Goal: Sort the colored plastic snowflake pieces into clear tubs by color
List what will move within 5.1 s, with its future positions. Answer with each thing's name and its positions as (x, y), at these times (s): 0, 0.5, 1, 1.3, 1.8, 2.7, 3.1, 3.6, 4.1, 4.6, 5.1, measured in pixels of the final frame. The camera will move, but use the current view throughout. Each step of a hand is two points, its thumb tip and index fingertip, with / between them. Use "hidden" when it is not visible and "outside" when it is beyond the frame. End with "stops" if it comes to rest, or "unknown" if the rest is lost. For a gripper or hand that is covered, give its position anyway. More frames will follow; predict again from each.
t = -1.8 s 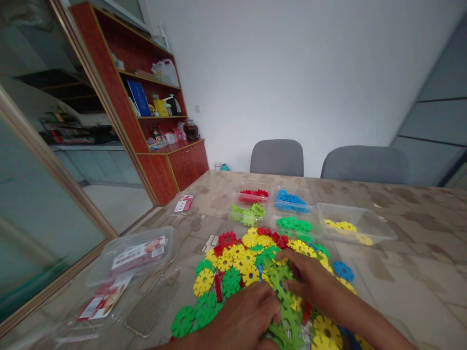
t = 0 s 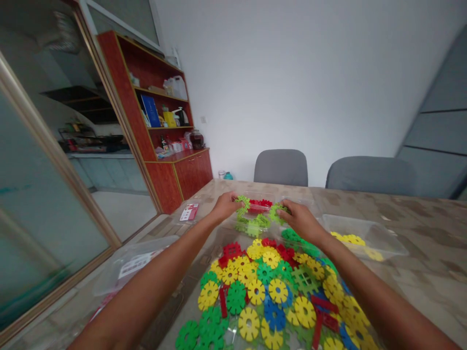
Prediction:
bunch of lime green plastic pieces: (242, 205) (243, 218) (243, 224) hidden hidden hidden hidden hidden hidden hidden hidden
bunch of lime green plastic pieces: (277, 212) (261, 215) (259, 221) hidden hidden hidden hidden hidden hidden hidden hidden
left hand: (246, 201)/(243, 201) (245, 212)/(244, 209) (245, 209)/(243, 207) (248, 219)/(246, 219) (254, 224)/(251, 224) (251, 216)/(248, 215) (245, 224)/(245, 221) (254, 224)/(249, 223) (260, 223)/(258, 226) stops
right hand: (276, 211)/(279, 216) (261, 214)/(262, 209) (258, 212)/(258, 207) (256, 219)/(256, 216) (277, 210)/(276, 213) (317, 230)/(311, 234) (317, 235)/(311, 239) (315, 238)/(311, 243) (314, 239)/(311, 243) (314, 240)/(309, 244) (313, 242)/(308, 246)

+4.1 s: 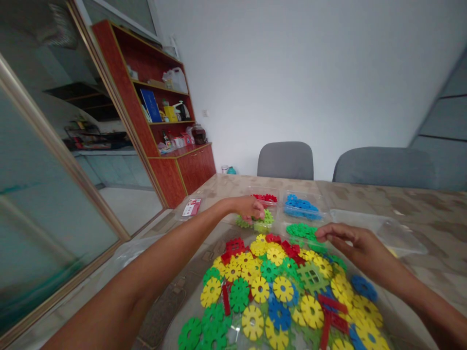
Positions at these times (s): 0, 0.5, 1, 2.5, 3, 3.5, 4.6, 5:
bunch of red plastic bars: (333, 313) (333, 313) (333, 313) (333, 313) (333, 313) (335, 311) (349, 316) (352, 328)
left hand: (264, 219)/(262, 222) (259, 222)/(259, 223) (262, 220)/(260, 220) (249, 210)/(261, 214) outside/(215, 315) outside outside outside
right hand: (322, 236)/(318, 240) (322, 237)/(316, 241) (321, 239)/(315, 243) (339, 281)/(332, 288) outside/(319, 329) (342, 305)/(343, 315) (351, 332)/(333, 316) (358, 341)/(337, 329)

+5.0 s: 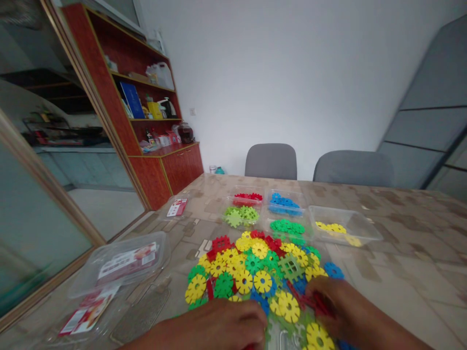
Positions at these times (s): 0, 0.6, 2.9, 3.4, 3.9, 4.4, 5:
bunch of red plastic pieces: (252, 346) (243, 217) hidden hidden hidden hidden hidden
bunch of red plastic bars: (320, 304) (292, 228) hidden hidden hidden hidden hidden
red plastic grid piece: (220, 245) (220, 245) (226, 253) (231, 263) (230, 265) stops
small red plastic connector: hidden hidden hidden (322, 306) (305, 299) stops
left hand: outside (247, 226)/(248, 220) (228, 268)/(239, 252) (234, 281)/(246, 261) (248, 313)/(261, 295) (276, 339)/(282, 333) outside
right hand: (327, 319)/(311, 311) (287, 239)/(288, 237) unknown

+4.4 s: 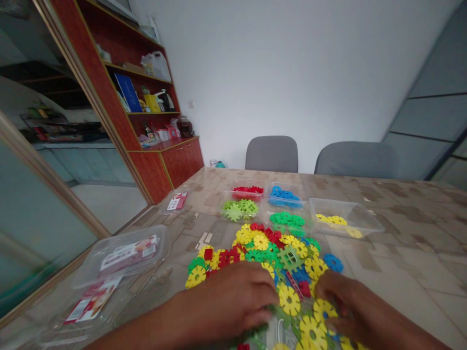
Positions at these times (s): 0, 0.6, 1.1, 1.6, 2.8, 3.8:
bunch of yellow snowflake pieces: hidden (350, 336) (367, 325) (362, 296) (346, 284) (357, 213)
bunch of yellow snowflake pieces: (312, 333) (312, 333) (312, 333) hidden (316, 326) (324, 211)
left hand: (274, 327)/(280, 321) outside outside unknown
right hand: (326, 318)/(324, 307) outside/(352, 332) (361, 337)/(350, 316) (361, 304)/(344, 295) (344, 289)/(340, 279) (353, 206)/(348, 205)

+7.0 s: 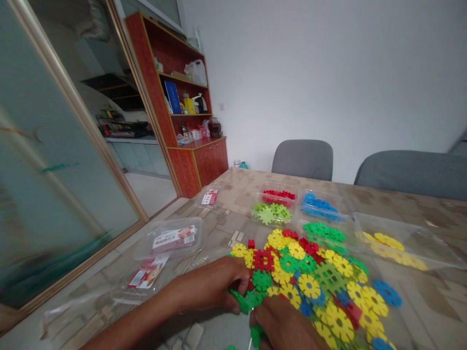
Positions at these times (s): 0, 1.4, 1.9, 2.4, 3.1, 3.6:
bunch of green snowflake pieces: (244, 300) (231, 339) (246, 325) (261, 312) (317, 227) hidden
bunch of green snowflake pieces: (256, 334) hidden hidden (346, 324) (335, 232) hidden
left hand: (237, 320)/(240, 299) outside/(231, 338) unknown

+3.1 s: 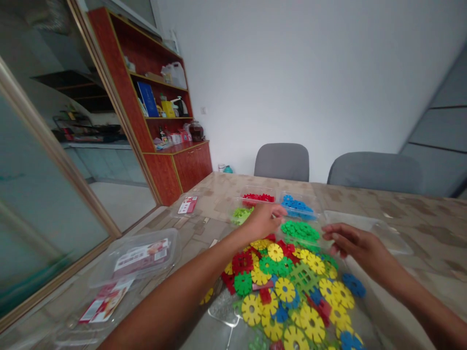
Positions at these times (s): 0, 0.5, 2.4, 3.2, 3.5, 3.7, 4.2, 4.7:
bunch of yellow snowflake pieces: (207, 295) (205, 292) (248, 314) (246, 323) (256, 328) (264, 321) (268, 317) (265, 314)
bunch of yellow snowflake pieces: (312, 324) (312, 324) hidden hidden (316, 344) (313, 329) (313, 327) (308, 333)
left hand: (286, 220)/(289, 216) (213, 295)/(230, 257) (256, 334)/(265, 308) (244, 337)/(256, 324) (259, 343)/(267, 340) (259, 334)/(271, 329) (264, 330)/(274, 320) (264, 328)/(275, 320)
right hand: (326, 229)/(321, 229) (324, 331)/(306, 315) unknown

